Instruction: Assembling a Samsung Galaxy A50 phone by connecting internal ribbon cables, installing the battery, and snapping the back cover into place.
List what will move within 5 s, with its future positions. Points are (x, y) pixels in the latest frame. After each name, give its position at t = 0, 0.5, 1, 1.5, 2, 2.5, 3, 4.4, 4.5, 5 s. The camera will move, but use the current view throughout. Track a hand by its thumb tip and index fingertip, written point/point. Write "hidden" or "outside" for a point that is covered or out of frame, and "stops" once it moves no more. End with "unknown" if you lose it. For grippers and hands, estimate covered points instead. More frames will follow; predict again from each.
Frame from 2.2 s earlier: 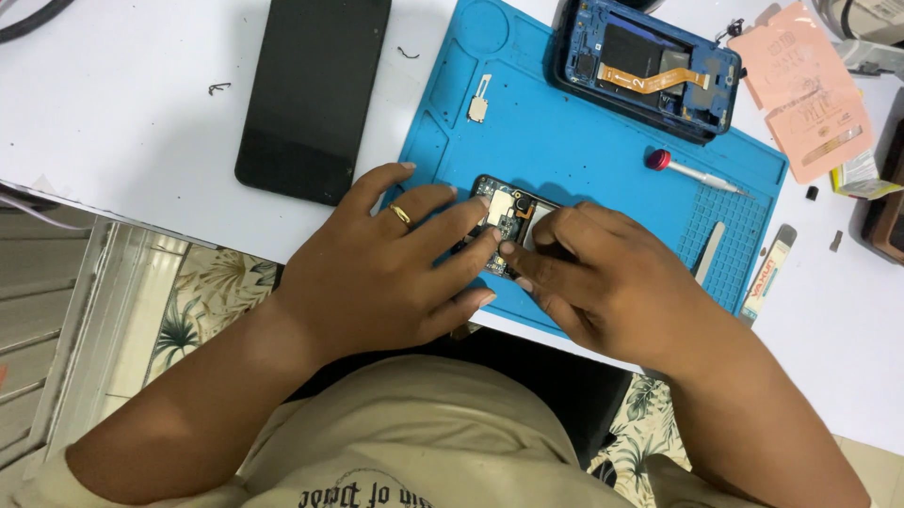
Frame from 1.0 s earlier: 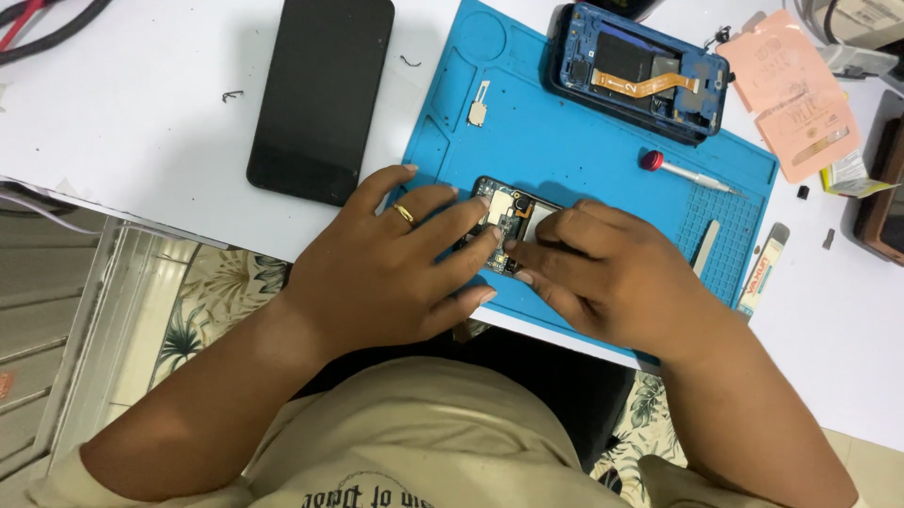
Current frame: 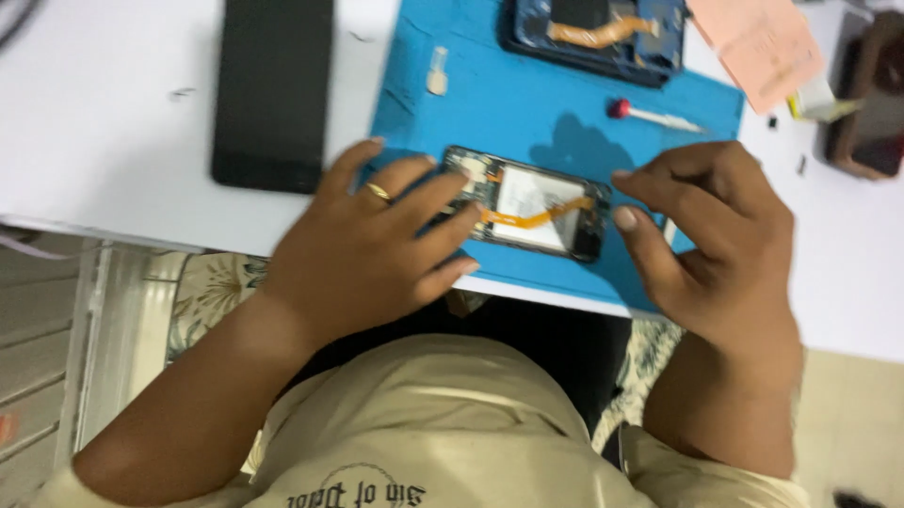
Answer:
orange ribbon cable marked 2: (603, 37) (603, 37) (603, 37) (603, 37) (603, 37) (603, 37) (603, 37) (625, 122) (564, 196) (508, 214)
left hand: (476, 254)/(470, 210) (476, 252)/(477, 210) (503, 267)/(518, 211) (501, 270)/(518, 217) (500, 274)/(517, 214) (501, 268)/(519, 216) (505, 271)/(522, 218) (498, 262)/(493, 198) (492, 243)/(467, 178) (457, 205)/(457, 214)
right hand: (630, 204)/(620, 182) (631, 222)/(618, 203) (616, 223)/(596, 205) (611, 227)/(590, 206) (610, 229)/(588, 203) (608, 232)/(589, 206) (645, 167)/(638, 136) (633, 121)/(611, 113) (588, 195)/(560, 189) (489, 233)/(492, 212)

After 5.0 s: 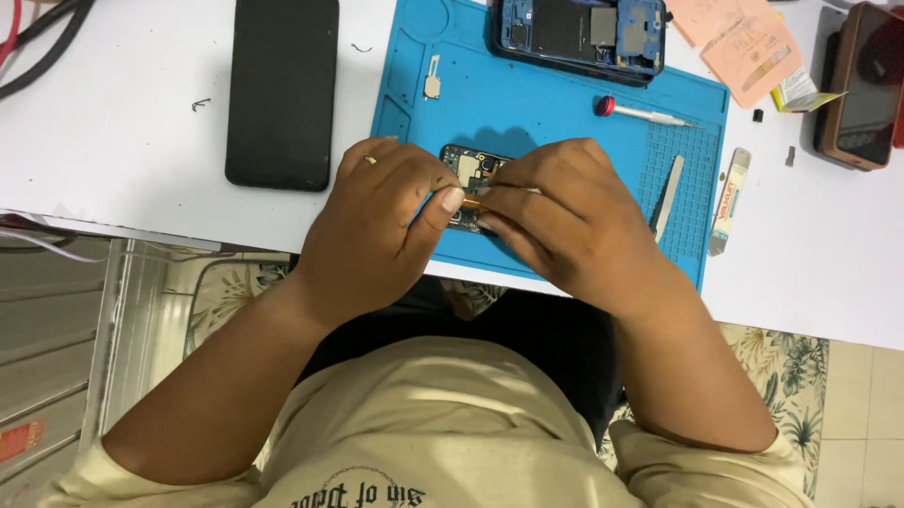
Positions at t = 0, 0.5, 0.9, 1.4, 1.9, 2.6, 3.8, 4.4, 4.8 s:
orange ribbon cable marked 2: (497, 199) (532, 179) (512, 186) stops
left hand: (450, 191)/(452, 203) (457, 197)/(461, 178) (457, 202)/(472, 183) (459, 202)/(474, 183) (457, 210)/(482, 191) (477, 211)/(482, 189) stops
right hand: (481, 217)/(482, 197) (539, 192)/(529, 182) (527, 192)/(499, 189) stops

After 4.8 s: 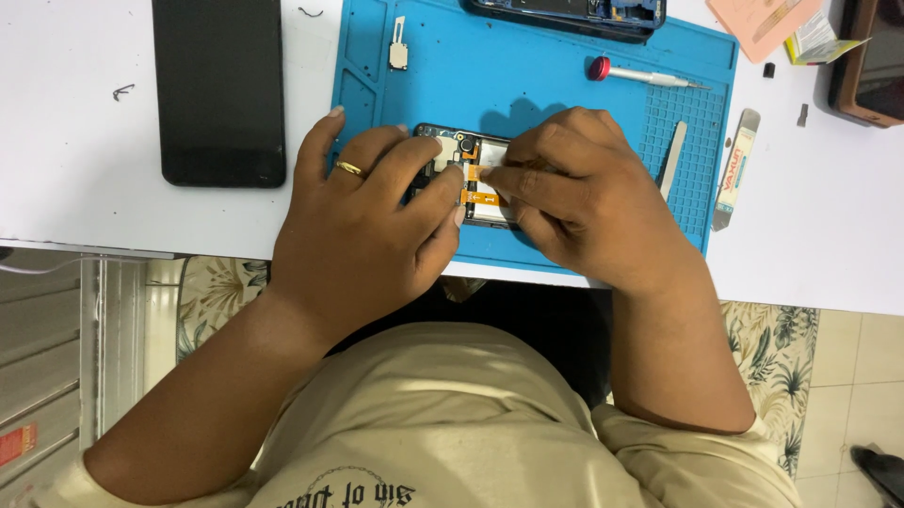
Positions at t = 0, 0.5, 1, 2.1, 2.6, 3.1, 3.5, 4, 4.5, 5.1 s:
orange ribbon cable marked 2: (494, 174) (495, 174) (495, 175) (515, 164) stops
left hand: (452, 206)/(454, 179) (459, 208)/(464, 177) (459, 205)/(458, 180) (475, 203)/(461, 176) (475, 198)/(461, 175) (478, 198)/(464, 172) (482, 206)/(467, 172) (485, 199)/(469, 168) (484, 192)/(470, 168) (484, 204)/(455, 179)
right hand: (516, 180)/(481, 180) (511, 183)/(482, 182) (510, 185)/(486, 181) (491, 167)/(493, 164) (492, 167)/(499, 167) (495, 166)/(495, 162) (497, 165)/(491, 161) (496, 169)/(493, 162) (497, 176)/(490, 164) (496, 172)/(502, 171)

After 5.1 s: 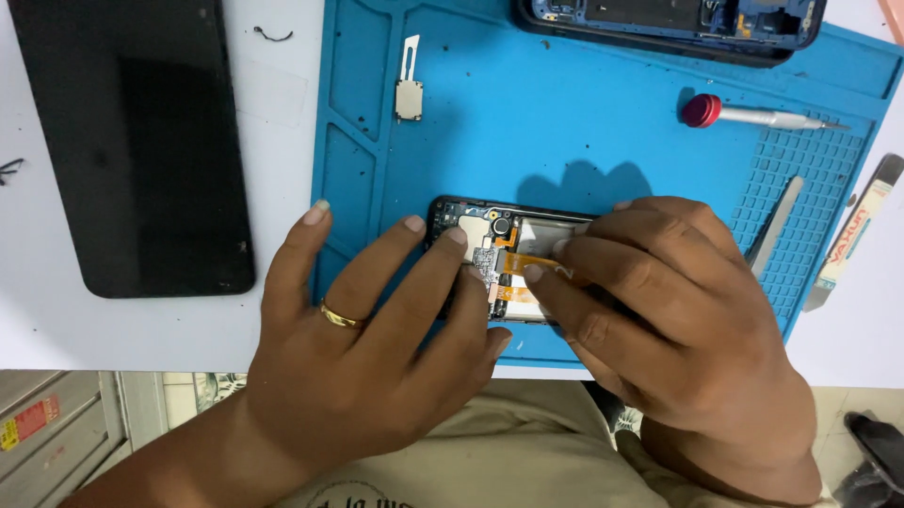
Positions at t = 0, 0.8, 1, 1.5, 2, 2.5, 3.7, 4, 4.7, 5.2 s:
orange ribbon cable marked 2: (562, 270) (559, 267) (559, 267) (558, 266) (556, 269) (559, 270) (581, 278) (556, 269) (563, 273) (563, 273)
left hand: (512, 333)/(474, 288) (515, 338)/(480, 286) (517, 342)/(494, 280) (516, 336)/(492, 280) (519, 314)/(496, 278) (518, 344)/(486, 281) (523, 346)/(503, 287) (605, 383)/(625, 274) (625, 389)/(628, 263) (618, 383)/(636, 263)
right hand: (533, 289)/(542, 290) (529, 293)/(534, 279) (527, 294)/(536, 283) (527, 297)/(525, 276) (529, 306)/(530, 283) (531, 299)/(529, 282) (771, 331)/(753, 309) (714, 300)/(693, 276) (679, 289)/(665, 261) (671, 288)/(665, 251)

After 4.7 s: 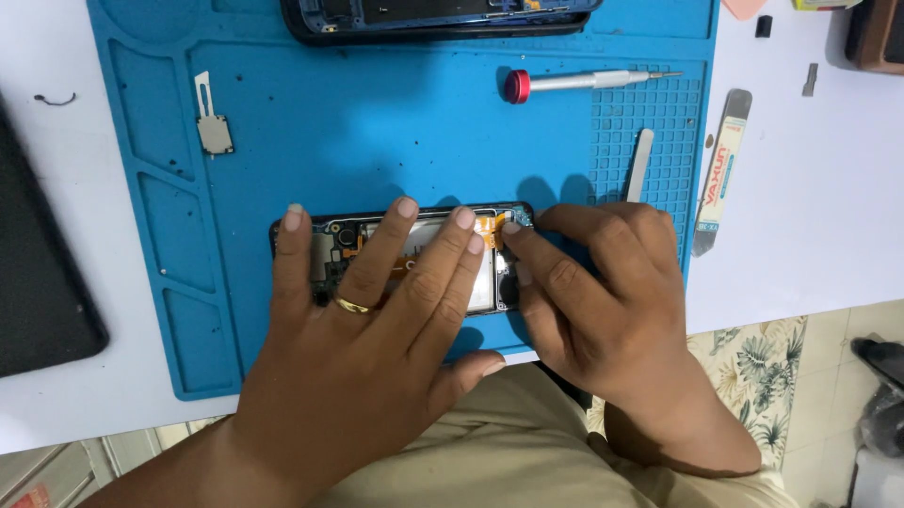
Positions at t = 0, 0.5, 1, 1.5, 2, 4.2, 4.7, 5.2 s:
blue phone mid-frame: (442, 7) (442, 7) (442, 7) (442, 7) (442, 7) hidden hidden outside
left hand: (510, 364)/(480, 240) (508, 359)/(485, 238) (506, 361)/(482, 240) (329, 312)/(283, 255) (364, 317)/(331, 264) (343, 330)/(327, 283) (338, 339)/(318, 283) (333, 349)/(310, 291)
right hand: (532, 255)/(511, 231) (525, 256)/(508, 221) (538, 268)/(516, 227) (517, 261)/(511, 220) (511, 256)/(514, 219) unknown

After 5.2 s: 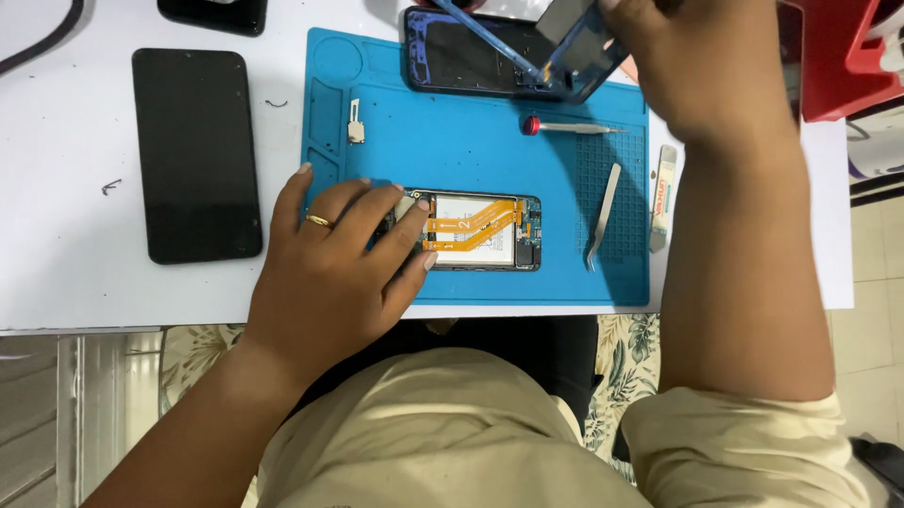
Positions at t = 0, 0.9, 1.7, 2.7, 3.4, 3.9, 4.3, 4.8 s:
blue phone mid-frame: (530, 28) (491, 129) (567, 214) (599, 196) (592, 183) (627, 193) (639, 195) (635, 193)
left hand: (427, 253)/(422, 211) (473, 212)/(484, 190) (408, 204)/(408, 151) (366, 233)/(375, 237) (376, 250)/(388, 228) (549, 313)/(540, 227) (554, 303)/(544, 218) (547, 316)/(543, 227)
right hand: outside (635, 161)/(646, 126) (627, 226)/(622, 227) (679, 207)/(654, 202) (659, 178)/(640, 180) (704, 196)/(685, 189) (706, 195)/(698, 193) (706, 198)/(694, 190)

